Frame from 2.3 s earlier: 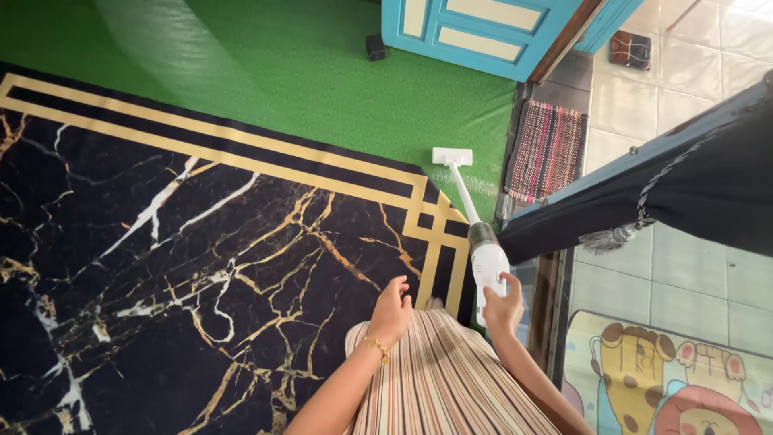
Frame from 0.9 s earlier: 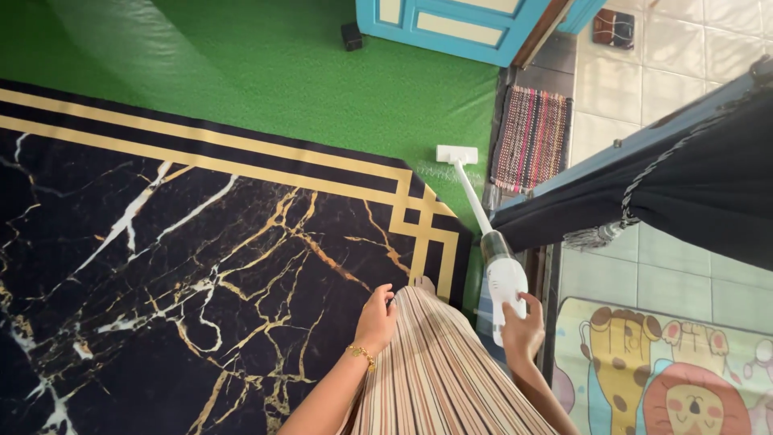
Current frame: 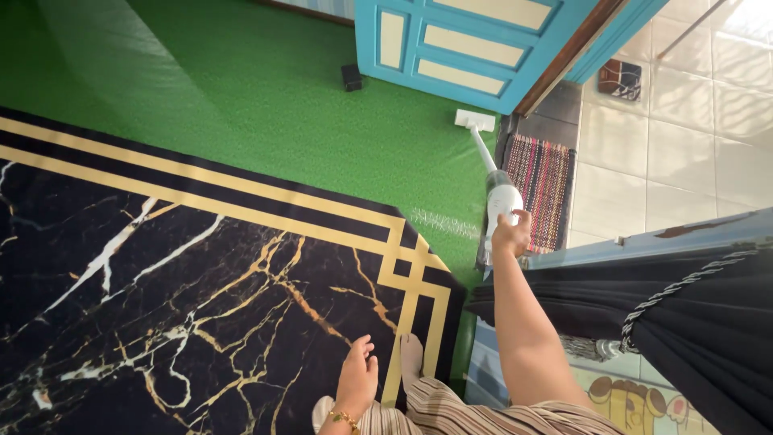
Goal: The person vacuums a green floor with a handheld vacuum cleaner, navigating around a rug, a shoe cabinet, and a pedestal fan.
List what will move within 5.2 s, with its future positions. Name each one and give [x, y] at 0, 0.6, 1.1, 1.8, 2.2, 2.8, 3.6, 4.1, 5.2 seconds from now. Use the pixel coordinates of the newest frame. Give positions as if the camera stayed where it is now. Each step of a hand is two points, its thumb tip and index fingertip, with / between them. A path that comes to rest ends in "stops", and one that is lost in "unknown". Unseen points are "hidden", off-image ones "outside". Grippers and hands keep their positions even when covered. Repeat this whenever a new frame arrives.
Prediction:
white handheld stick vacuum cleaner: [499, 182] [498, 317] [498, 277] [496, 216] [448, 331] [425, 215] [411, 215] [388, 221] [372, 264]
left hand: [374, 357]/[367, 337] [359, 410]/[356, 388] [355, 399]/[353, 376] [370, 373]/[366, 353] [345, 414]/[342, 391] [311, 385]/[303, 366] [343, 319]/[334, 302] [333, 328]/[326, 311] [321, 376]/[311, 356]
right hand: [501, 217]/[516, 214] [502, 377]/[517, 371] [496, 325]/[513, 324] [491, 261]/[513, 247] [457, 403]/[480, 371] [434, 263]/[451, 240] [436, 278]/[449, 246] [410, 287]/[427, 253] [407, 327]/[416, 290]

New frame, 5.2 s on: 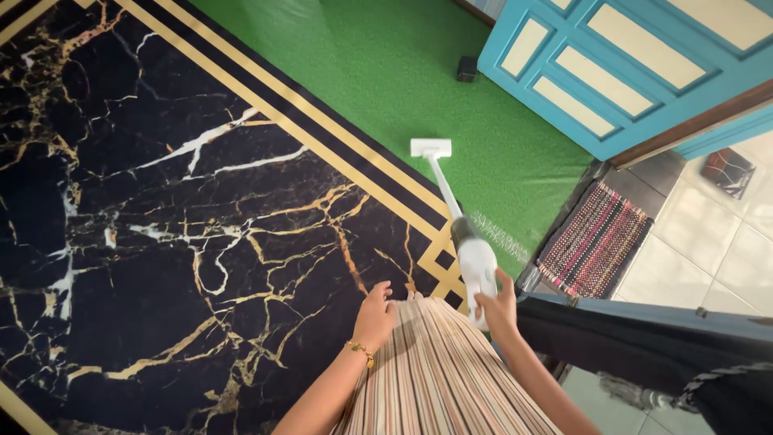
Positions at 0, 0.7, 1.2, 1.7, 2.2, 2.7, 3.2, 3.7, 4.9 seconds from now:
white handheld stick vacuum cleaner: [465, 231] [448, 128] [450, 116] [474, 193] [449, 96] [428, 28] [493, 75] [437, 28] [396, 46]
left hand: [391, 303]/[387, 284] [376, 267]/[367, 252] [454, 203]/[442, 189] [464, 243]/[451, 226] [452, 189]/[437, 178] [494, 78]/[475, 74] [548, 74]/[509, 79] [497, 38]/[463, 48] [420, 45]/[395, 56]
right hand: [477, 296]/[495, 269] [462, 176]/[476, 153] [466, 165]/[478, 140] [512, 253]/[518, 223] [484, 136]/[485, 110] [467, 66]/[463, 41] [557, 113]/[547, 85] [486, 62]/[476, 38] [438, 67]/[432, 42]

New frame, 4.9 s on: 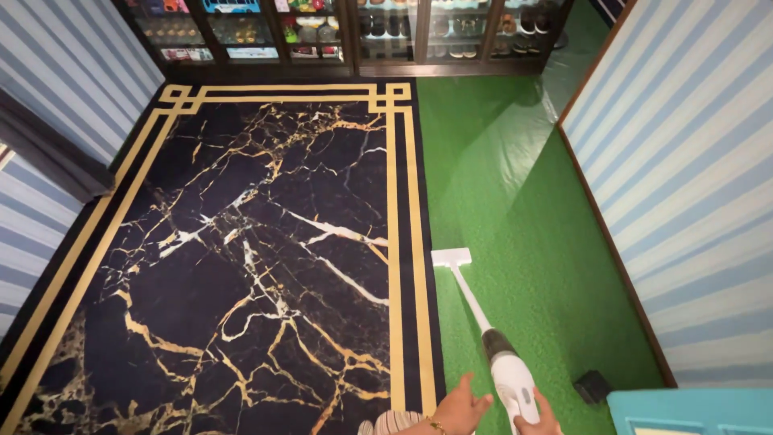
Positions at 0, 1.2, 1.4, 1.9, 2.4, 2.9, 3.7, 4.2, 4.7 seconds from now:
white handheld stick vacuum cleaner: [498, 346] [524, 326] [515, 293] [501, 223] [567, 344] [569, 360] [577, 264] [634, 390] [620, 301]
left hand: [490, 399]/[467, 373] [530, 365]/[505, 348] [515, 353]/[491, 338] [507, 351]/[480, 341] [550, 411]/[522, 387] outside/[533, 408] [585, 372]/[554, 356] [619, 419]/[585, 395] [628, 366]/[596, 349]
right hand: [518, 409]/[535, 379] [548, 395]/[562, 369] [533, 350]/[543, 331] [516, 258]/[523, 245] [600, 411]/[609, 391] [590, 427]/[602, 410] [598, 304]/[607, 291] outside [646, 354]/[656, 345]

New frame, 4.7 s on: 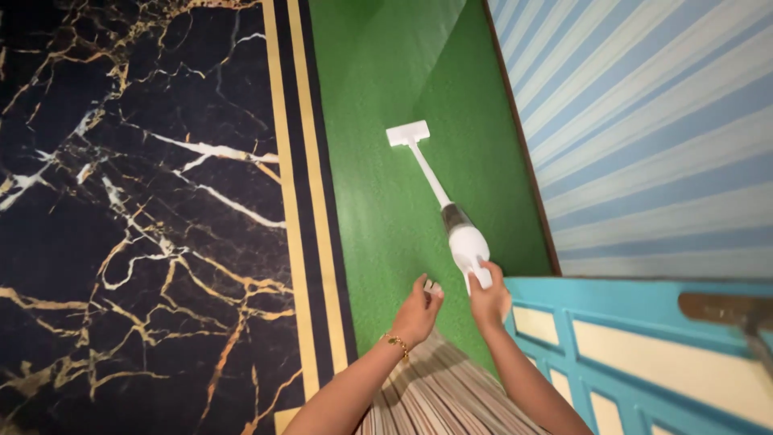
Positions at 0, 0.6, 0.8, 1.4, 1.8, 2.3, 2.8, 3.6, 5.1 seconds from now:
white handheld stick vacuum cleaner: [455, 219] [479, 145] [498, 191] [515, 274] [502, 153] [517, 124] [532, 239] [529, 89] [530, 102]
left hand: [441, 293]/[422, 274] [476, 242]/[454, 228] [487, 257]/[464, 240] [508, 305]/[487, 283] [512, 243]/[491, 228] [529, 203]/[506, 192] [555, 281]/[528, 265] [527, 199]/[504, 193] [554, 144]/[526, 133]
right hand: [471, 272]/[483, 261] [500, 188]/[510, 177] [523, 242]/[533, 231] [540, 346]/[554, 338] [515, 202]/[529, 196] [531, 170]/[546, 160] [544, 309]/[561, 299] [533, 132]/[547, 124] [528, 160]/[530, 157]

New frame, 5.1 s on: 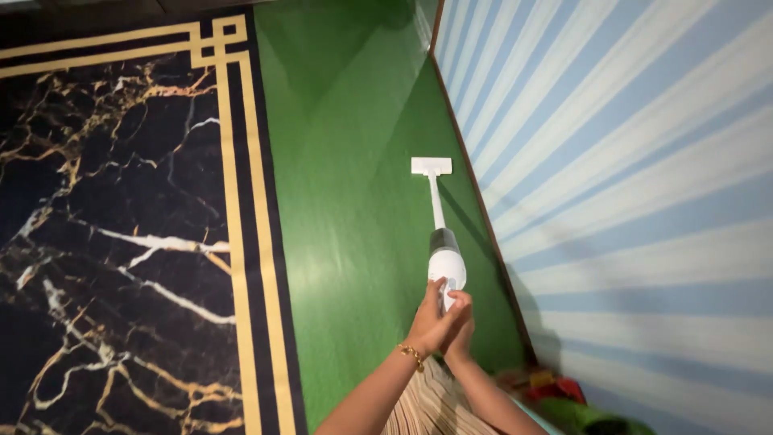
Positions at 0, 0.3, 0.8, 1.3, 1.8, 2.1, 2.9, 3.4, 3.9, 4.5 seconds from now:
white handheld stick vacuum cleaner: [443, 242] [450, 151] [472, 144] [484, 163] [447, 57] [432, 0] outside [449, 9] outside outside
left hand: [463, 304]/[441, 278] [468, 204]/[444, 194] [478, 186]/[458, 181] [471, 151]/[455, 154] [454, 89]/[440, 99] [429, 49]/[418, 61] [435, 18]/[424, 30] [458, 24]/[445, 40] [439, 18]/[427, 33] outside/[413, 2]
right hand: [448, 303]/[452, 297] [446, 208]/[456, 197] [485, 200]/[496, 176] [505, 222]/[515, 202] [460, 102]/[471, 86] [442, 37]/[451, 21] outside [458, 56]/[473, 44] [440, 8]/outside outside

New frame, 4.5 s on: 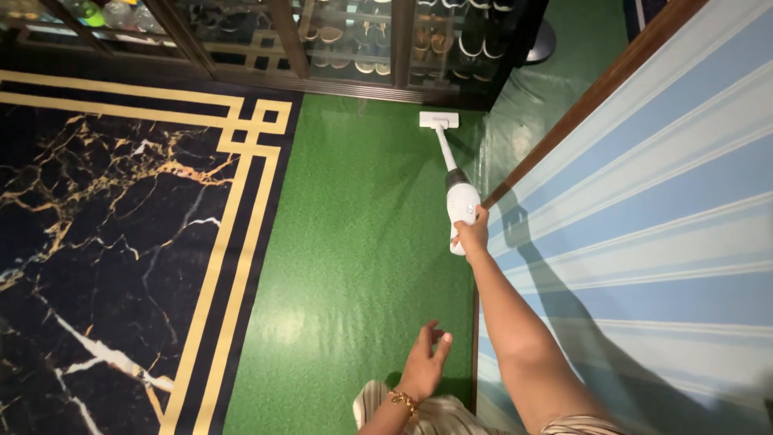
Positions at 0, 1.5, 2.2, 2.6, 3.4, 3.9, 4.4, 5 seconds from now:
white handheld stick vacuum cleaner: [457, 180] [395, 161] [364, 310] [358, 292] [334, 164] [341, 312] [335, 263] [302, 148]
left hand: [448, 337]/[434, 323] [388, 290]/[372, 283] [368, 382]/[353, 363] [372, 360]/[361, 347] [330, 287]/[318, 280] [346, 367]/[332, 351] [346, 330]/[337, 320] [329, 279]/[320, 278]
right hand: [456, 225]/[477, 207] [398, 208]/[416, 185] [373, 374]/[396, 349] [374, 355]/[390, 335] [341, 215]/[357, 188] [357, 380]/[382, 349] [355, 323]/[371, 296] [315, 196]/[328, 169]

